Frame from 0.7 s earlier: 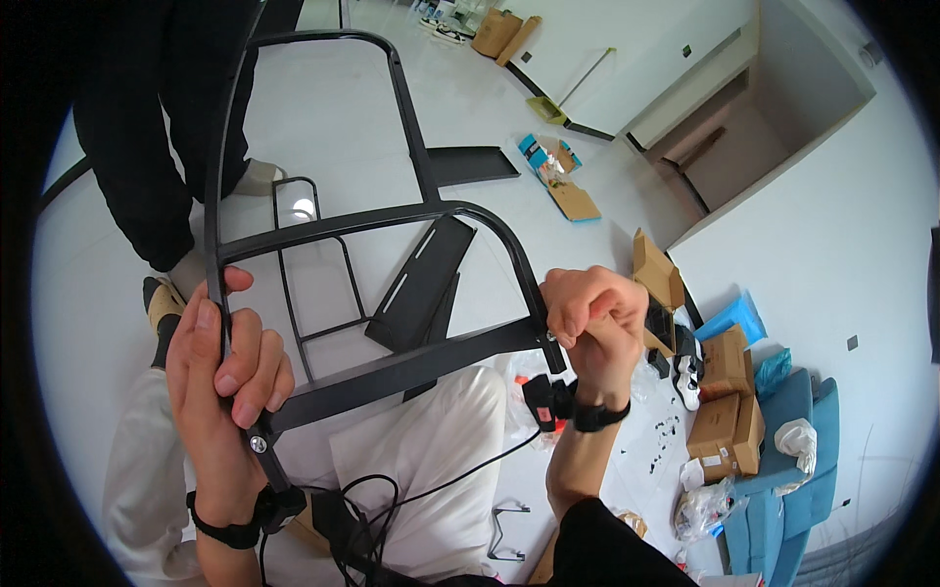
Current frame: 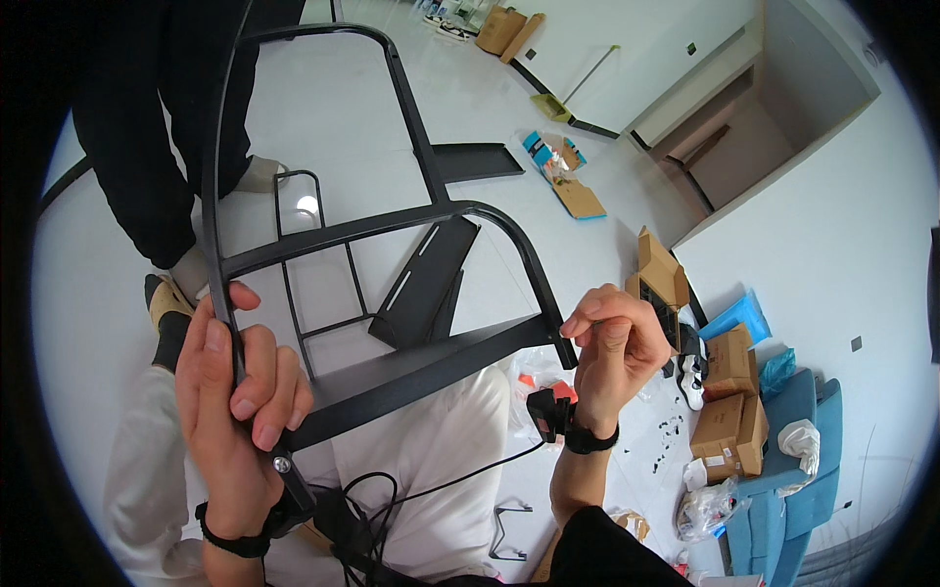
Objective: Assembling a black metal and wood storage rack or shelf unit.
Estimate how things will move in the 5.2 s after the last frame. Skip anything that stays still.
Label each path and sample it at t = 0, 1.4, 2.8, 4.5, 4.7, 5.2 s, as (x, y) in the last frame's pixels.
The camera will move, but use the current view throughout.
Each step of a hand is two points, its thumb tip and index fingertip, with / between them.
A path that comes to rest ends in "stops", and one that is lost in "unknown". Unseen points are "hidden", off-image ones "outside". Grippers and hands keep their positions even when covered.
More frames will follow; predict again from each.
black metal rack frame with attached shelf: (374, 225) (368, 244) (322, 201) (300, 217) (304, 216) (311, 216)
small silver hex key: hidden hidden (569, 293) (587, 313) (602, 296) (564, 302)
left hand: (201, 309)/(252, 292) (227, 328)/(278, 318) (177, 297)/(216, 277) (177, 304)/(219, 287) stops
right hand: (617, 312)/(586, 306) (635, 314)/(610, 353) (609, 263)/(550, 286) (639, 285)/(571, 273) (633, 278)/(607, 254) (593, 275)/(575, 277)

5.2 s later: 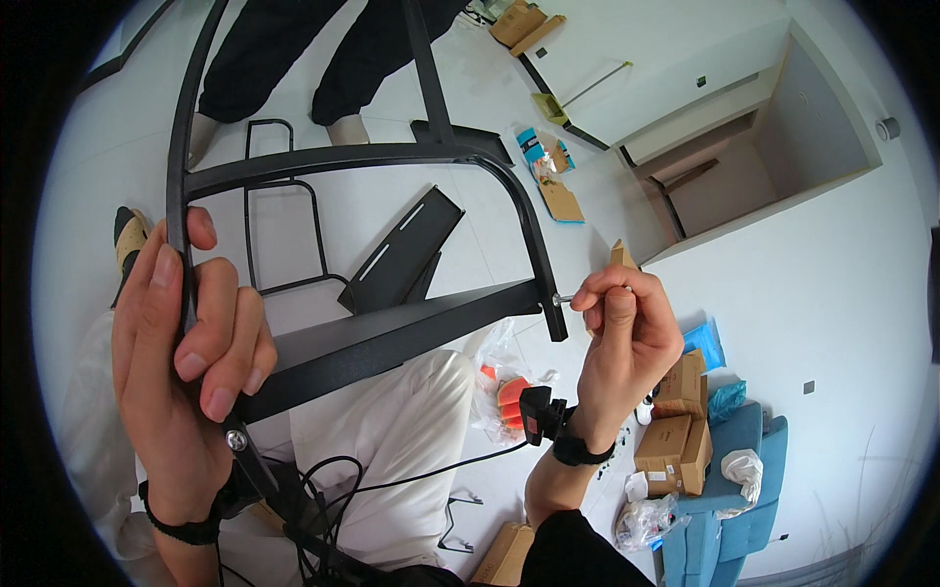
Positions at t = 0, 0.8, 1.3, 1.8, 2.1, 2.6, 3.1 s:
black metal rack frame with attached shelf: (352, 154) (351, 156) (348, 157) (346, 157) (345, 157) (333, 129) (301, 64)
small silver hex key: (582, 299) (591, 297) (602, 296) hidden hidden hidden hidden
right hand: (615, 278)/(596, 277) (618, 292)/(595, 262) (630, 300)/(585, 280) (633, 291)/(586, 306) (639, 283)/(590, 304) (641, 244)/(599, 263) (578, 273)/(552, 309)

